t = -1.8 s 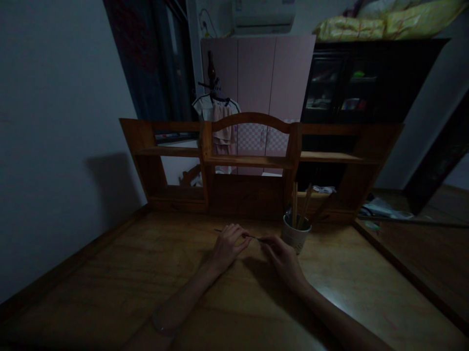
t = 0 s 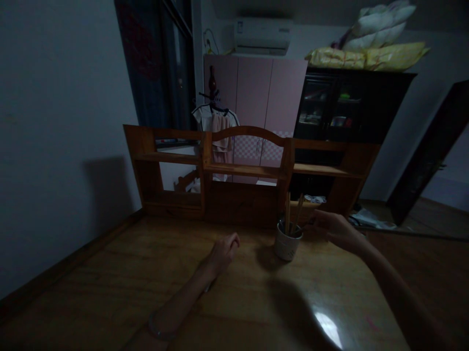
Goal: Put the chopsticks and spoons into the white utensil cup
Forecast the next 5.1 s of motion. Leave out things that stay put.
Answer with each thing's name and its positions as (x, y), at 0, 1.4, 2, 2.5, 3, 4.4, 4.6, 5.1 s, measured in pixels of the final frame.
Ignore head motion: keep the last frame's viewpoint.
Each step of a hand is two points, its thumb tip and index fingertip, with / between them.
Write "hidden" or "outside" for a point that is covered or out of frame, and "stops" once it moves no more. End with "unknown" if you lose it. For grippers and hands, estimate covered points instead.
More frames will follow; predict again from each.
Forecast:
white ceramic spoon: (208, 288) hidden (226, 252) (224, 246) (234, 240) (295, 234) (294, 234) (300, 236)
left hand: (236, 242)/(239, 247) (231, 243)/(224, 233) (233, 248)/(224, 242) (230, 242)/(230, 242) (240, 232)/(240, 228) (292, 231)/(293, 230) (291, 230)/(293, 230) (290, 229)/(293, 226)
right hand: (309, 227)/(310, 227) (312, 236)/(308, 230) (300, 243)/(300, 248) (271, 266)/(278, 279) stops

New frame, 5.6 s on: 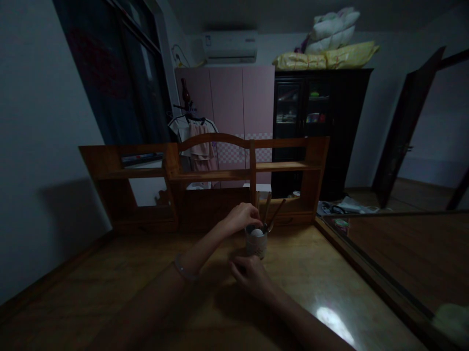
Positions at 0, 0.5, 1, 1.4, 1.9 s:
white ceramic spoon: (256, 233) (254, 232) (253, 229) (252, 228) (252, 225)
left hand: (262, 226)/(259, 223) (258, 230)/(255, 228) (256, 232)/(254, 227) (253, 233)/(254, 229) (258, 233)/(257, 229)

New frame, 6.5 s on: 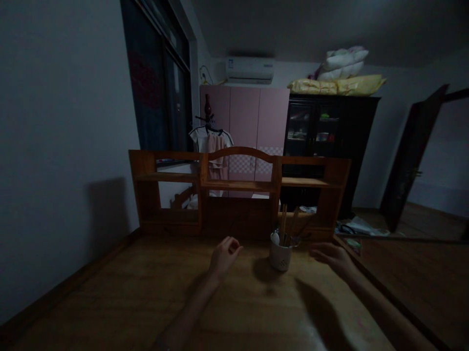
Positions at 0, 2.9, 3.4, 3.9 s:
left hand: (242, 247)/(240, 249) (238, 244)/(239, 243) (235, 249)/(239, 252) (232, 252)/(238, 255)

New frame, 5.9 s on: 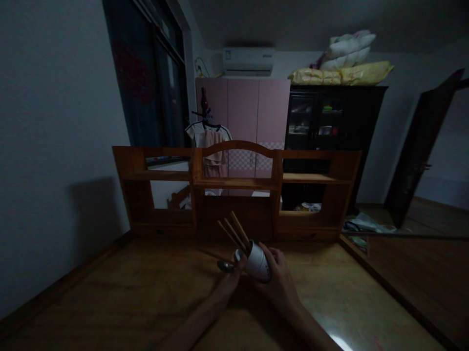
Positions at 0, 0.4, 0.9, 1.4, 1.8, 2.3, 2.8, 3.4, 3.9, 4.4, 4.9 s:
bunch of chopsticks and spoons: (234, 241) (222, 250) (221, 256) stops
left hand: (242, 254)/(246, 252) (237, 248)/(244, 245) (241, 253)/(244, 246) (238, 257)/(239, 254) (234, 252)/(237, 251) (238, 256)/(239, 256) (237, 257)/(236, 255) stops
right hand: (262, 279)/(261, 245) (255, 283)/(254, 248) (263, 275)/(259, 246) (272, 268)/(258, 247) (275, 266)/(261, 244) stops

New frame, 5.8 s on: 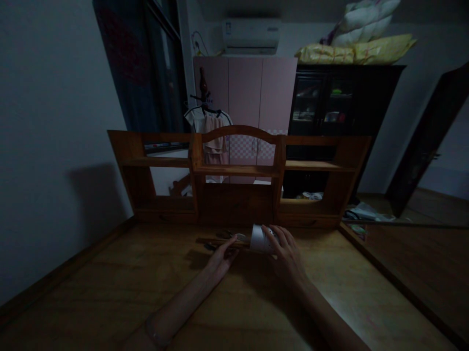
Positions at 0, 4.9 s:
white utensil cup: (262, 240) (273, 235)
bunch of chopsticks and spoons: (224, 242) (165, 248)
left hand: (235, 240)/(235, 236) (210, 225)/(200, 220)
right hand: (276, 251)/(266, 228) (275, 248)/(283, 225)

